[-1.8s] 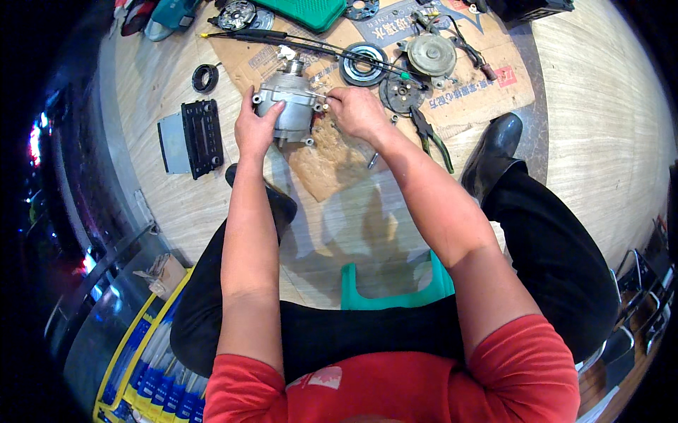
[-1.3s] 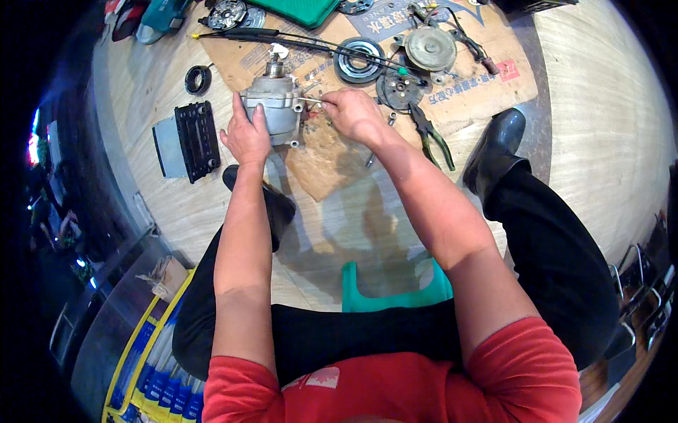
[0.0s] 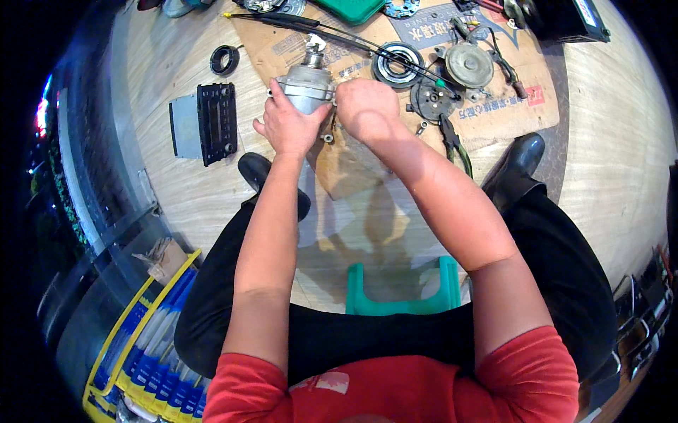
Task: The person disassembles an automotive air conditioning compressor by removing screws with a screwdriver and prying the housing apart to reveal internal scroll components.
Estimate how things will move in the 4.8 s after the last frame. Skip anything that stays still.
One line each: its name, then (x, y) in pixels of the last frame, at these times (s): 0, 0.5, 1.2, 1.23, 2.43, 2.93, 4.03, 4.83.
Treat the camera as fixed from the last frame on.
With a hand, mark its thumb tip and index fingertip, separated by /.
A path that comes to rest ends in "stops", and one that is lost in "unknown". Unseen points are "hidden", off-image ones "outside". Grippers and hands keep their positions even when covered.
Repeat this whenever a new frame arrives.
silver compressor main housing: (306, 107) (308, 106) (308, 105) (308, 106) (311, 104) (302, 108) (319, 122) (324, 120)
compressor front cover with shaft and dark scroll: (310, 75) (311, 74) (310, 75) (311, 76) (313, 75) (306, 78) (331, 91) (330, 87)
flat screwdriver: (329, 95) (333, 91) (335, 91) (335, 91) (340, 100) (347, 97) (361, 101) (355, 103)
left hand: (327, 106)/(270, 80) (330, 105)/(274, 80) (331, 104)/(275, 81) (332, 104)/(275, 81) (332, 106)/(278, 82) (317, 109)/(267, 83) (313, 106)/(287, 82) (335, 108)/(296, 79)
right hand: (345, 105)/(350, 104) (347, 103)/(353, 104) (349, 101)/(354, 101) (351, 99)/(356, 98) (343, 114)/(350, 115) (365, 107)/(364, 106) (364, 104)/(363, 101) (360, 114)/(361, 111)

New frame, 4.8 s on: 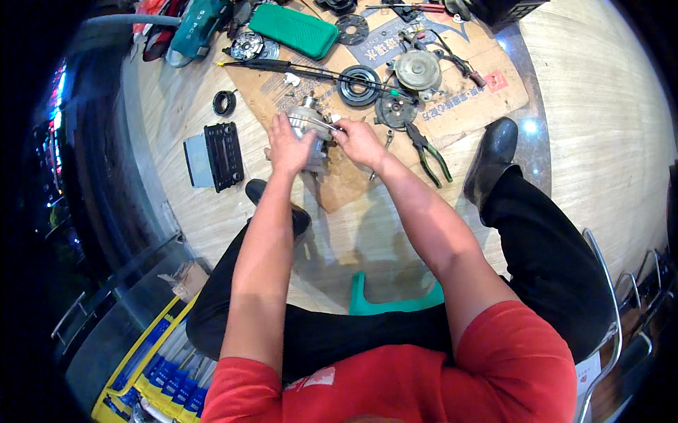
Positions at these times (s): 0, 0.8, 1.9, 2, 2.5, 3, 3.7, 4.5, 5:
flat screwdriver: (328, 126) (321, 134) (317, 140) (316, 141) (314, 135) (314, 135) (318, 134) (324, 135) (328, 142)
left hand: (315, 133)/(280, 114) (312, 147)/(274, 116) (313, 148)/(278, 117) (311, 149)/(276, 118) (315, 148)/(277, 118) (317, 149)/(280, 118) (318, 150)/(282, 116) (328, 144)/(291, 116) (329, 144)/(294, 118)
right hand: (334, 135)/(336, 132) (327, 141)/(327, 131) (321, 149)/(325, 148) (320, 151)/(325, 150) (319, 141)/(323, 142) (321, 139)/(327, 141) (327, 141)/(330, 140) (336, 147)/(340, 146) (333, 154)/(337, 156)

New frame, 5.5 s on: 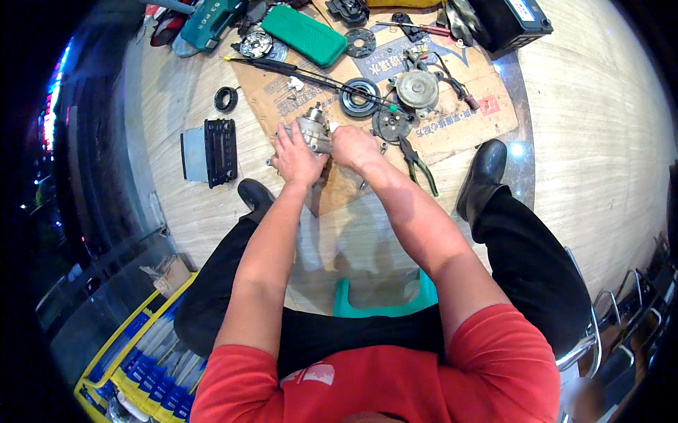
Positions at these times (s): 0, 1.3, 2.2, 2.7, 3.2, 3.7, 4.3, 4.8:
silver compressor main housing: (305, 146) (305, 145) (297, 149) (312, 160) stops
flat screwdriver: (325, 141) (327, 145) (345, 114) (333, 139) (333, 146) stops
left hand: (325, 152)/(293, 120) (326, 150)/(296, 123) (304, 148)/(279, 116) (317, 159)/(278, 129) (326, 160)/(284, 131) stops
right hand: (336, 146)/(341, 144) (332, 156)/(336, 158) (346, 121)/(350, 124) (336, 142)/(342, 145) (339, 150)/(343, 151) (337, 148)/(344, 150) (334, 152)/(341, 158) (336, 151)/(346, 157)

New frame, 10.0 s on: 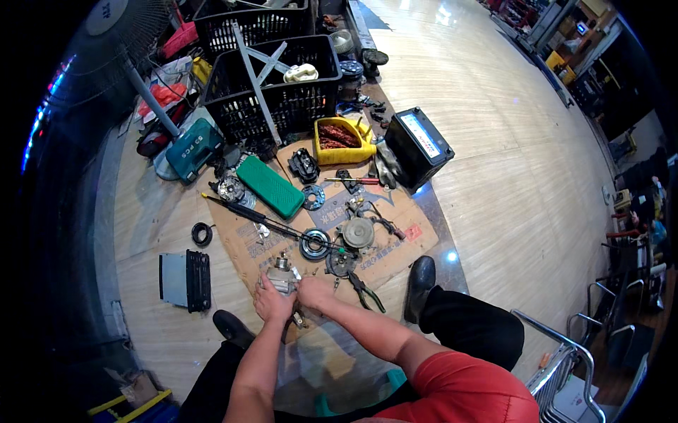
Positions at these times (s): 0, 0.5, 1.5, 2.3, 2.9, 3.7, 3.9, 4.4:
silver compressor main housing: (280, 291) (282, 292) (282, 290) (281, 292) (280, 291) (292, 307) (288, 313) (287, 307)
compressor front cover with shaft and dark scroll: (282, 272) (282, 273) (282, 271) (281, 274) (281, 269) (308, 290) (301, 295) (312, 279)
flat screwdriver: (295, 283) (296, 284) (294, 285) (294, 284) (329, 275) (331, 277) (331, 277) hidden
left hand: (295, 291)/(260, 273) (295, 289)/(260, 273) (295, 289)/(260, 274) (294, 291)/(259, 276) (291, 294)/(258, 272) (313, 319)/(296, 295) (308, 324)/(288, 300) (300, 322)/(264, 303)
right hand: (298, 288)/(304, 288) (296, 288)/(304, 296) (296, 287)/(304, 296) (296, 287)/(302, 293) (331, 281)/(333, 284) (308, 270)/(313, 273) (302, 276)/(309, 283) (321, 256)/(320, 261)

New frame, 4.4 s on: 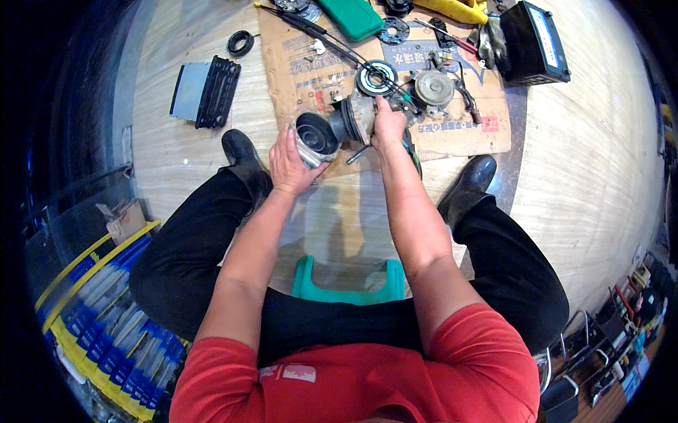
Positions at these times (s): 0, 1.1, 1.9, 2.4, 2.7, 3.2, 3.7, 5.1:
silver compressor main housing: (314, 142) (259, 179) stops
compressor front cover with shaft and dark scroll: (357, 118) (344, 151) (336, 164) (324, 144) (339, 159) (366, 203) (378, 224) (339, 145)
left hand: (322, 164)/(287, 127) (233, 170)/(226, 120) (242, 125)/(282, 120) (272, 138)/(307, 132) (269, 139)/(308, 129) (289, 185)/(330, 144) (293, 235)/(337, 166) (291, 143)/(313, 140)
right hand: (378, 96)/(375, 103) (359, 131)/(330, 105) (395, 149)/(351, 131) (371, 134)/(337, 107) (368, 132)/(333, 116) (322, 178)/(315, 156) (329, 165)/(325, 156) (382, 132)/(344, 112)

